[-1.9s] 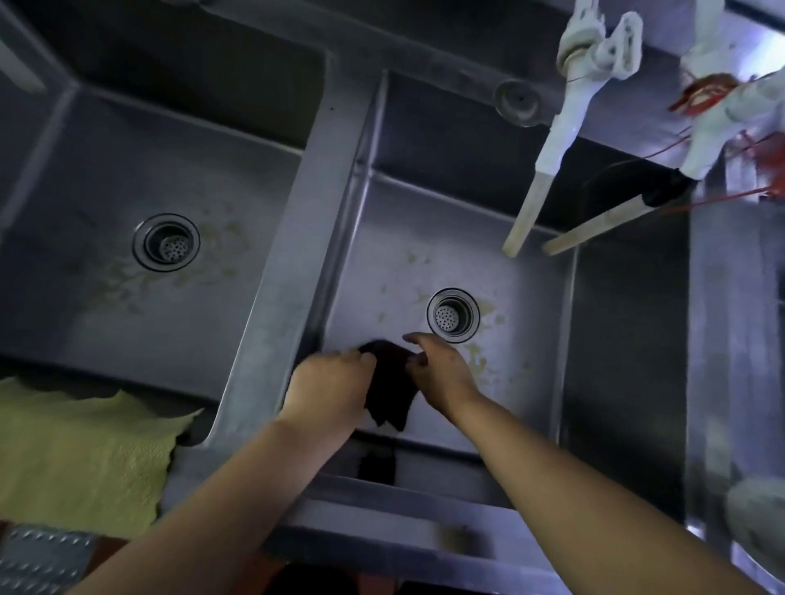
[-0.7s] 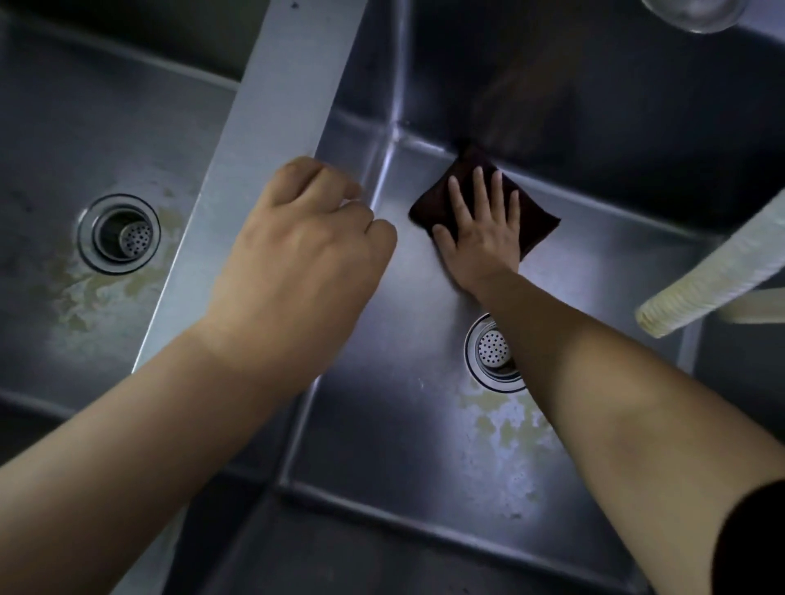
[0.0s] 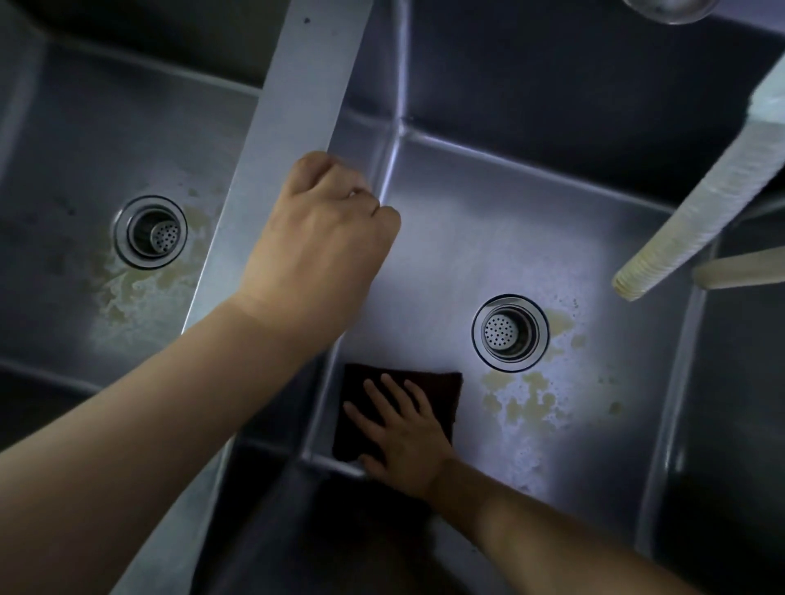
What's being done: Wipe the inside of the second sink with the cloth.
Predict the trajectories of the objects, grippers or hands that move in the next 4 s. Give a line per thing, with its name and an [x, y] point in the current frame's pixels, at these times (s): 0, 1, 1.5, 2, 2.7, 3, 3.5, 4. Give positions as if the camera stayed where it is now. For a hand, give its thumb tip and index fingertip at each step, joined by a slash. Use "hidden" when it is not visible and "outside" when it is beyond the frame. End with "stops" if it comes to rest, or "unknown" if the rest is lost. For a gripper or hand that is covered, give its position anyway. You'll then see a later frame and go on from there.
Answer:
dark brown cloth: [397, 413] [454, 194] [399, 349] [445, 435] [518, 237] [580, 292] [511, 412] [579, 403]
left hand: [332, 239]/[360, 240] [353, 223]/[365, 236] [345, 237]/[363, 238] [364, 289]/[380, 291] [424, 378]/[432, 319] [416, 383]/[433, 328] [419, 388]/[434, 332] [423, 395]/[435, 331]
right hand: [367, 457]/[355, 403] [410, 206]/[426, 163] [363, 378]/[363, 329] [429, 476]/[406, 433] [488, 254]/[498, 211] [547, 303]/[562, 263] [466, 433]/[467, 385] [543, 424]/[531, 380]

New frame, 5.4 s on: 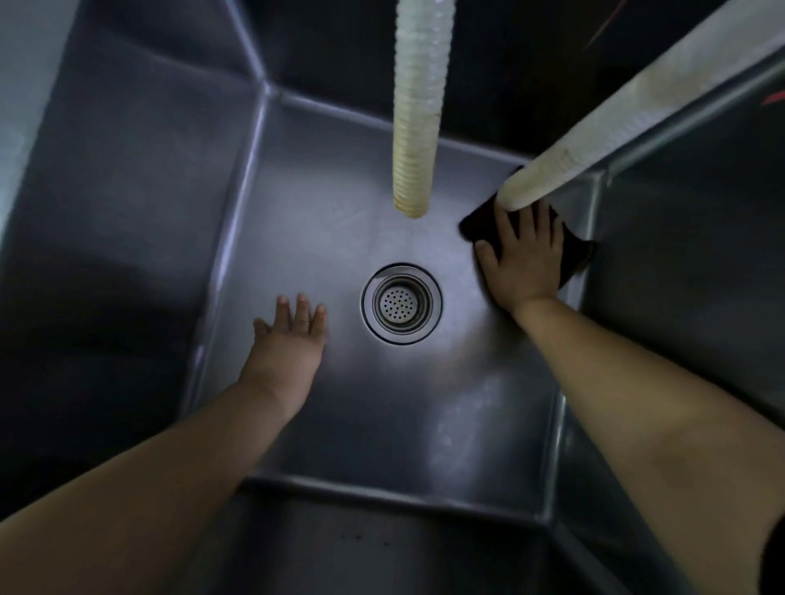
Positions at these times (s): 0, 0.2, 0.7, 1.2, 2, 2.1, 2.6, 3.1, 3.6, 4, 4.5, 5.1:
dark brown cloth: [526, 236] [504, 293] [411, 405] [524, 378] [439, 453] [467, 459] [495, 467] [336, 501] [431, 525] [503, 454] [490, 246] [368, 158]
left hand: [296, 365]/[317, 300] [298, 364]/[319, 301] [312, 381]/[323, 304] [313, 384]/[323, 305] [317, 384]/[327, 305] [315, 384]/[324, 306] [312, 387]/[324, 304] [288, 360]/[320, 310] [300, 402]/[325, 312] [304, 397]/[325, 303] [299, 388]/[323, 301] [301, 389]/[323, 300]
right hand: [482, 244]/[502, 204] [458, 304]/[478, 264] [370, 378]/[414, 359] [485, 371]/[523, 344] [416, 411]/[464, 434] [442, 416]/[490, 436] [468, 434]/[520, 440] [282, 503]/[313, 483] [393, 533]/[420, 497] [458, 441]/[503, 404] [437, 243]/[487, 214] [335, 189]/[337, 133]

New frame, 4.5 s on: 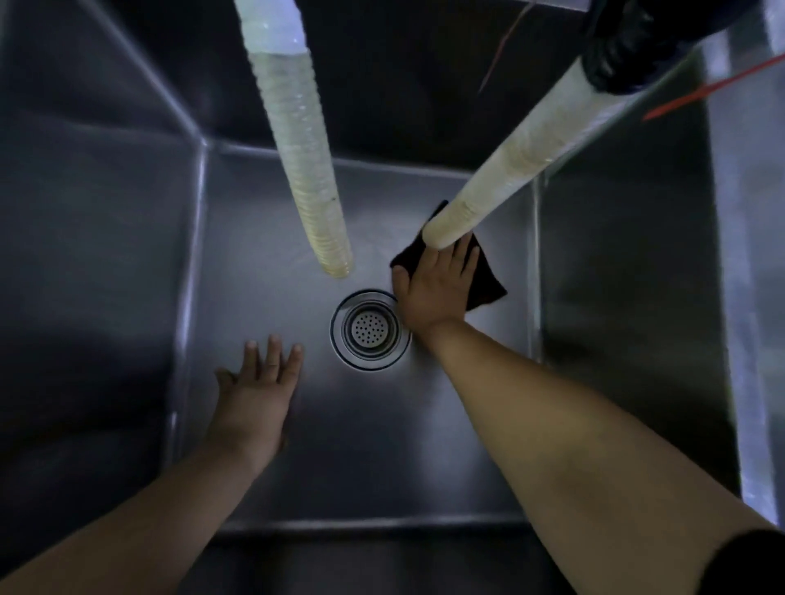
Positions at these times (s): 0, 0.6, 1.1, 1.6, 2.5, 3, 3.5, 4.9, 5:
dark brown cloth: [448, 263] [316, 195] [501, 224] [471, 372] [345, 286] [418, 361] [388, 338] [393, 337] [397, 338]
left hand: [282, 432]/[293, 341] [283, 433]/[293, 340] [285, 438]/[293, 340] [280, 435]/[292, 342] [279, 430]/[285, 342] [275, 420]/[281, 379] [312, 392]/[339, 320] [314, 384]/[350, 322] [314, 390]/[351, 324]
right hand: [397, 267]/[441, 232] [289, 230]/[282, 176] [458, 228]/[476, 187] [422, 392]/[441, 342] [303, 321]/[304, 269] [395, 399]/[391, 353] [341, 351]/[343, 325] [340, 359]/[350, 321] [339, 359]/[350, 322]

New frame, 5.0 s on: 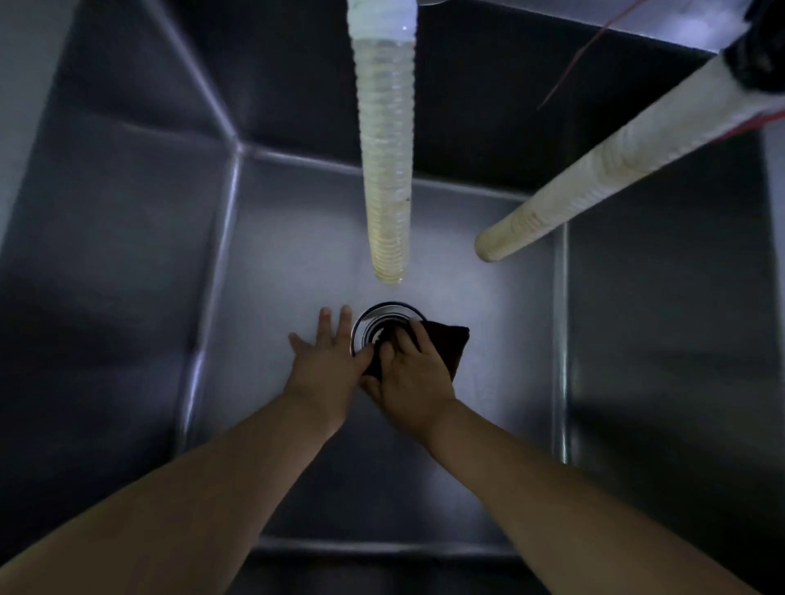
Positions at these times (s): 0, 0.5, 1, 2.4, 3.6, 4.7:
dark brown cloth: [418, 352] [432, 388] [469, 283] [312, 263] [373, 434] hidden
left hand: [331, 401]/[372, 335] [330, 405]/[370, 336] [336, 404]/[365, 312] [216, 382]/[213, 333] [238, 382]/[246, 344] outside
right hand: [359, 370]/[370, 332] [399, 426]/[390, 378] [424, 294]/[442, 251] [280, 288]/[280, 237] [347, 480]/[328, 424] unknown

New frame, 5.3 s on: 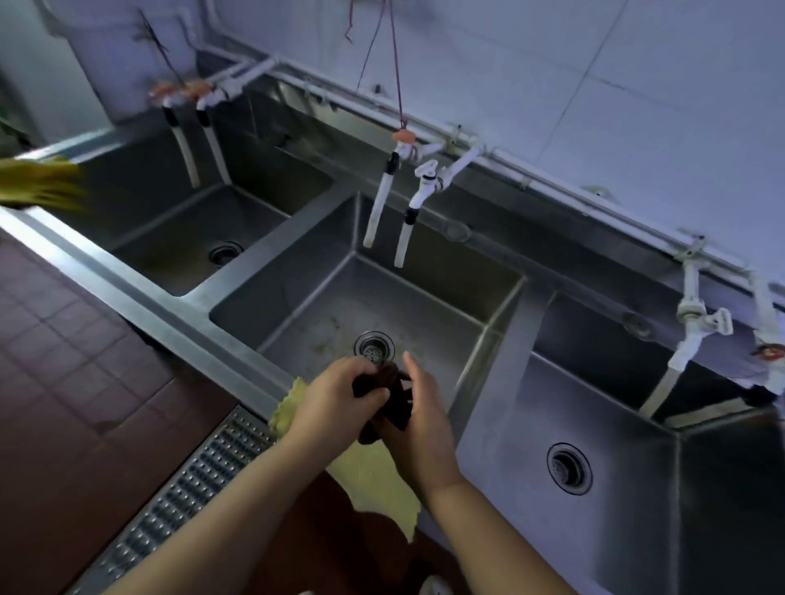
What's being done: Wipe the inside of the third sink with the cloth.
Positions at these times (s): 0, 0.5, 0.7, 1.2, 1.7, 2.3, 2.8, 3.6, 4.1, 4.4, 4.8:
dark brown cloth: [385, 399] [378, 346] [385, 341] [399, 389] [389, 417] [447, 347] [393, 385] [433, 322] [420, 343] [457, 337] [401, 307]
left hand: [383, 390]/[381, 384] [366, 333]/[375, 323] [369, 334]/[373, 326] [380, 385]/[386, 387] [347, 360]/[348, 361] [337, 367]/[352, 333] [326, 368]/[352, 332] stops
right hand: [365, 405]/[402, 349] [384, 352]/[391, 340] [401, 349]/[406, 342] [423, 408]/[417, 406] [369, 414]/[391, 404] [427, 342]/[448, 331] [368, 390]/[385, 370] [414, 316]/[430, 305] [402, 342]/[415, 329] [441, 328]/[462, 321] [383, 301]/[402, 289]

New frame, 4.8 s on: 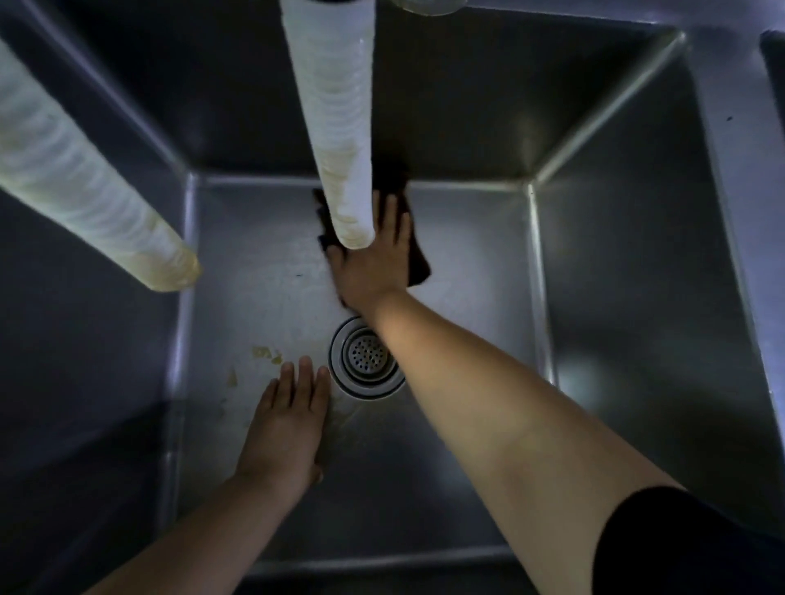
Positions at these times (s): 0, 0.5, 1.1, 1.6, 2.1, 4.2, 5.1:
dark brown cloth: [372, 239] [387, 251] [478, 306] [308, 286] [384, 415] [219, 457] [279, 416]
left hand: [324, 460]/[320, 358] [323, 469]/[321, 359] [232, 452]/[221, 378] [209, 442]/[199, 408] [211, 446]/[198, 422] [39, 460]/[65, 436] [16, 458]/[4, 468]
right hand: [331, 247]/[352, 199] [360, 272]/[356, 229] [439, 305]/[470, 267] [281, 314]/[275, 266] [379, 460]/[352, 411] [202, 524]/[173, 479] [279, 464]/[242, 419]

